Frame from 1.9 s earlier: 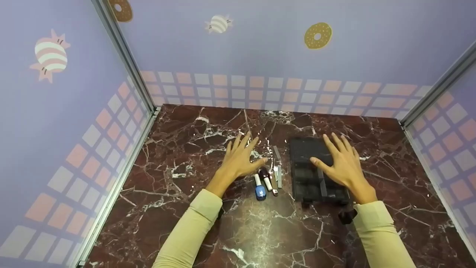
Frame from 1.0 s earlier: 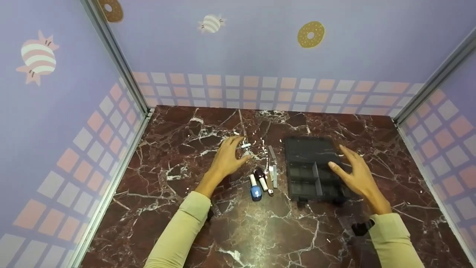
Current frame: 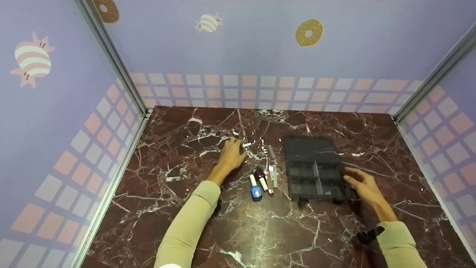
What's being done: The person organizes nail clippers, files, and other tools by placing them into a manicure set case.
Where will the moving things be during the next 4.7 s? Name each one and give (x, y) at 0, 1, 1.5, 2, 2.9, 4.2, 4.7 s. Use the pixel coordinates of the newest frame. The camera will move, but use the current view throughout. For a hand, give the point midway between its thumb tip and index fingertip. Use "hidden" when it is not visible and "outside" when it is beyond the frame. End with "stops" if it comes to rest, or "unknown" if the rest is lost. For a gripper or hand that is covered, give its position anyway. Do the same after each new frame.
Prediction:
small white manicure tool: (247, 145) (250, 152) (272, 157) (299, 173) (312, 193) stops
left hand: (243, 144) (245, 149) (265, 155) (292, 171) (309, 184) (265, 170) (261, 172)

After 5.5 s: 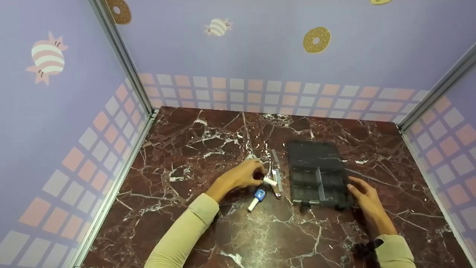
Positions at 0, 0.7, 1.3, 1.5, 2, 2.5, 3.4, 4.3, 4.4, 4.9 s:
dark red nail polish bottle: (265, 179) (302, 173) (306, 179) stops
blue nail polish bottle: (257, 198) (257, 198) (257, 198) (257, 198) (257, 198) (261, 201) (272, 186) (309, 173) stops
left hand: (262, 175) (297, 171) (302, 172) (301, 173) (273, 181) (259, 191) (269, 182) (304, 169) stops

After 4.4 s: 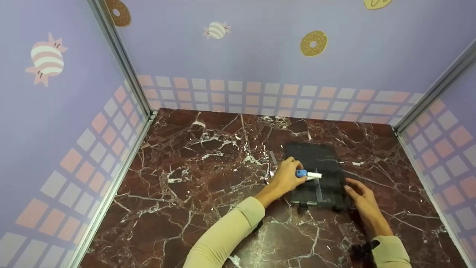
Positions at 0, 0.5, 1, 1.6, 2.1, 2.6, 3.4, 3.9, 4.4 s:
large copper-toned nail clipper: (273, 192) (273, 192) (273, 192) (273, 192) (273, 189) (273, 188) (310, 174) (326, 174) (332, 176)
left hand: (302, 170) (300, 169) (290, 167) (268, 180) (265, 183) (266, 183) (301, 171) (317, 171) (325, 173)

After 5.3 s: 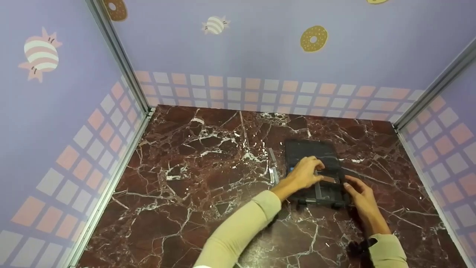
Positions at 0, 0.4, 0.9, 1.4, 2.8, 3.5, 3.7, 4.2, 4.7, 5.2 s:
small silver nail clipper: (271, 175) (271, 175) (271, 175) (271, 179) (295, 169) (325, 171) (331, 173) (333, 176) (331, 178) (328, 177)
left hand: (320, 170) (296, 163) (273, 166) (267, 173) (288, 167) (317, 169) (323, 170) (325, 172) (326, 173) (309, 165)

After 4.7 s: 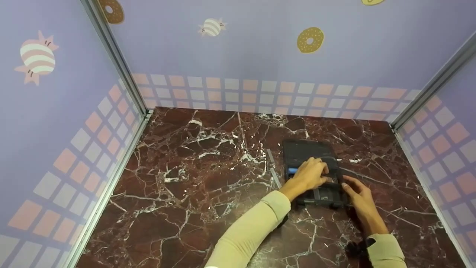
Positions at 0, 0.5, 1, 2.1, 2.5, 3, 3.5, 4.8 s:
metal nail file: (276, 179) hidden hidden (278, 182) (275, 185) (273, 186) (290, 178) (308, 187)
left hand: (324, 173) (307, 165) (282, 164) (273, 175) (267, 178) (265, 177) (277, 176) (298, 184)

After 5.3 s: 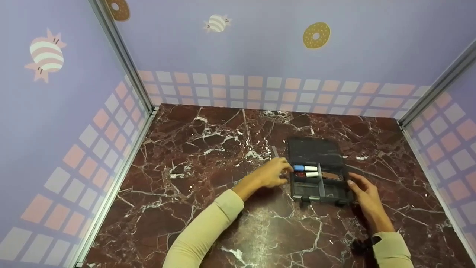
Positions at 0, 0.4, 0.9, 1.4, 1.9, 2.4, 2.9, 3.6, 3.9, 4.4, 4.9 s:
metal nail file: (275, 175) (277, 177) (279, 180) (293, 176) (314, 184) (314, 185) (305, 189) stops
gray metal nail file: (275, 152) (275, 152) (275, 152) (275, 152) (275, 152) (275, 152) (275, 152) (275, 155) (276, 157) (273, 162) (274, 164)
left hand: (287, 174) (276, 173) (270, 176) (280, 173) (303, 181) (304, 181) (295, 169) (278, 155) (274, 156) (269, 160) (267, 161)

